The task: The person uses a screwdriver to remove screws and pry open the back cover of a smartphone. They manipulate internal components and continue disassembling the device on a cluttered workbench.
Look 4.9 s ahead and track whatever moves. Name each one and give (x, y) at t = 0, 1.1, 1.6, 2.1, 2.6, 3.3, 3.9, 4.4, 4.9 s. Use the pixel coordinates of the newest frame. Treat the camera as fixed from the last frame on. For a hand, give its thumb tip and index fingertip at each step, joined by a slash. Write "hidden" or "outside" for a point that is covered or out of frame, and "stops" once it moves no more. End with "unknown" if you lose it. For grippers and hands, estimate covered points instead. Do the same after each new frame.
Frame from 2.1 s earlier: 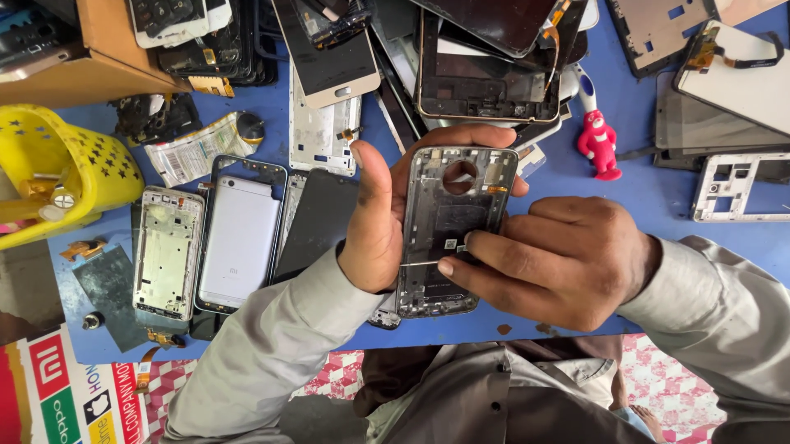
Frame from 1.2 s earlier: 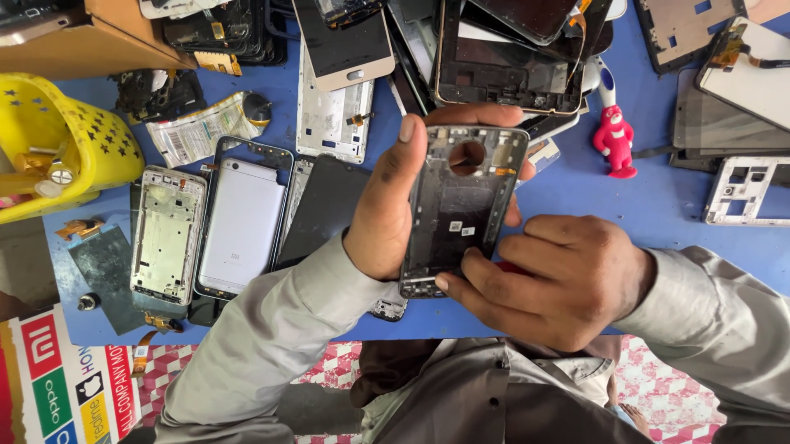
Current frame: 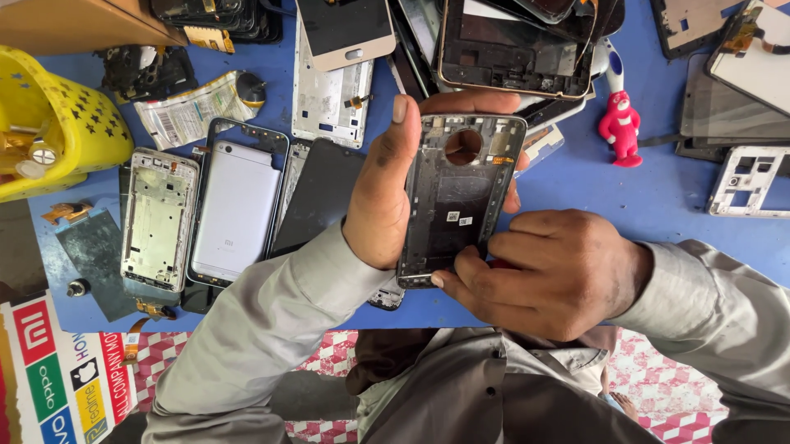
dark grey phone back cover: (459, 201) (462, 193) (465, 184) (421, 144) (457, 129) (402, 125) (347, 116) (340, 107) (344, 103)
red and black screwdriver: (494, 263) (455, 259) (502, 233) (556, 204) (630, 133) (654, 99) (507, 128) (524, 97) (508, 113)
left hand: (392, 101)/(502, 112) (419, 88)/(516, 107) (427, 95)/(513, 109) (300, 70)/(446, 59) (441, 187)/(473, 58) (492, 140)/(517, 65) (434, 115)/(472, 52) (425, 105)/(459, 39) (425, 97)/(464, 33)
right hand: (450, 280)/(460, 272) (464, 273)/(434, 265) (478, 243)/(450, 232) (516, 179)/(525, 158) (572, 119)/(622, 109) (633, 113)/(656, 43) (539, 143)/(529, 127) (551, 128)/(545, 99) (537, 136)/(532, 111)

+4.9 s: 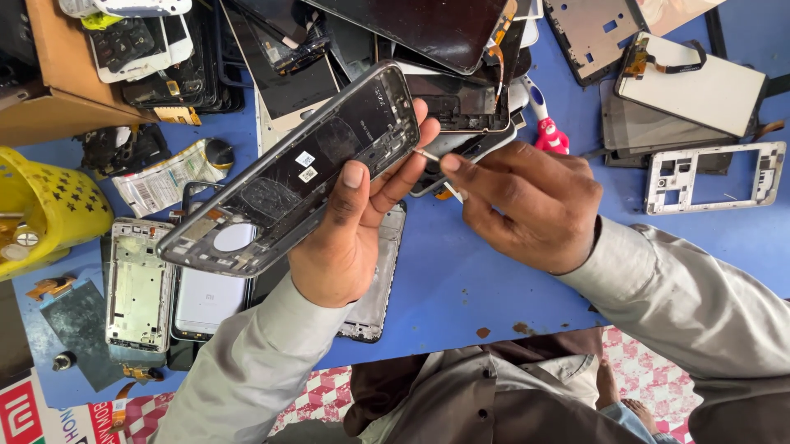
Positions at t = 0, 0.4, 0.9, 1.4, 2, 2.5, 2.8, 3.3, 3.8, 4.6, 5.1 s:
dark grey phone back cover: (293, 171) (293, 171) (300, 188) (318, 158) (351, 197) (386, 202) (388, 199) (407, 212) (401, 211) (398, 212) (399, 218)
red and black screwdriver: (437, 160) (434, 163) (434, 163) (427, 177) (561, 168) (548, 210) (526, 224) (514, 233) (509, 243) (497, 246) (501, 233)
left hand: (356, 160)/(387, 104) (354, 160)/(382, 103) (361, 171)/(393, 110) (371, 162)/(403, 113) (396, 219)/(410, 128) (398, 210)/(424, 152) (397, 215)/(421, 142) (410, 209)/(421, 133) (397, 189)/(424, 151) (394, 191)/(414, 161) (393, 192)/(398, 158)
right hand: (467, 175)/(452, 158) (465, 174)/(448, 160) (470, 177)/(451, 163) (466, 192)/(442, 175) (573, 171)/(584, 118) (524, 213)/(521, 181) (481, 200)/(489, 179) (472, 203)/(475, 192) (471, 203)/(465, 201) (460, 202)/(457, 210) (472, 193)/(462, 195)

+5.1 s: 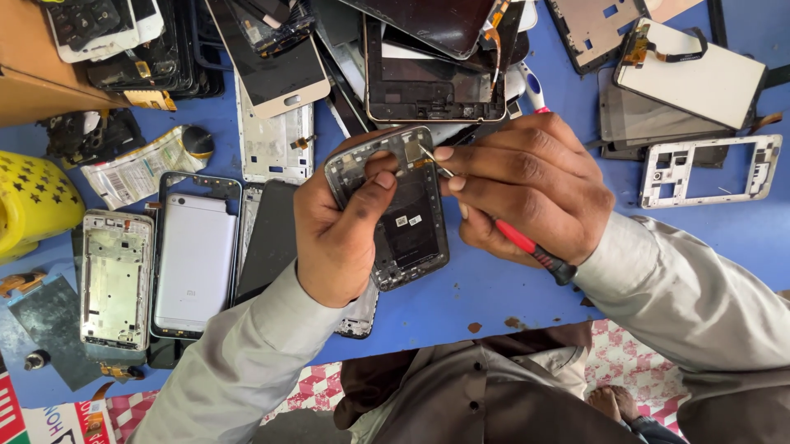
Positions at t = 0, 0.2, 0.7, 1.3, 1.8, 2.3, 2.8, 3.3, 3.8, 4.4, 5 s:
red and black screwdriver: (500, 222) (498, 233) (498, 239) (502, 238) (500, 235) (508, 224) (498, 240) (502, 237) (515, 220) (503, 223) (534, 203)
left hand: (385, 179)/(391, 142) (387, 177)/(396, 138) (391, 179)/(403, 147) (392, 183)/(397, 148) (388, 186)/(392, 157) (388, 188)/(392, 157) (389, 192)/(399, 155) (395, 186)/(401, 154) (392, 191)/(394, 160) (397, 179)/(411, 137) (396, 195)/(413, 147)
right hand: (469, 180)/(460, 182) (468, 191)/(458, 195) (458, 202)/(458, 200) (462, 198)/(465, 199) (460, 195)/(464, 198) (471, 184)/(469, 185) (457, 203)/(460, 203) (463, 197)/(464, 199) (473, 183)/(474, 181) (467, 183)/(469, 180) (473, 179)/(487, 172)

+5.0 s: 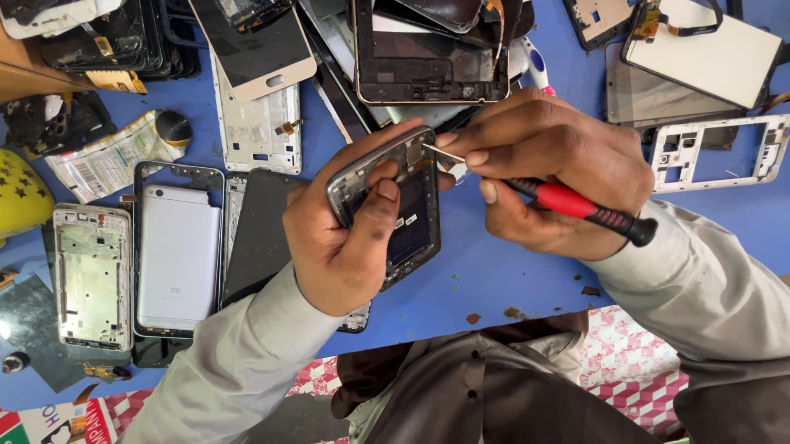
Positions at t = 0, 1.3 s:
left hand: (387, 183)/(406, 128) (389, 163)/(410, 132)

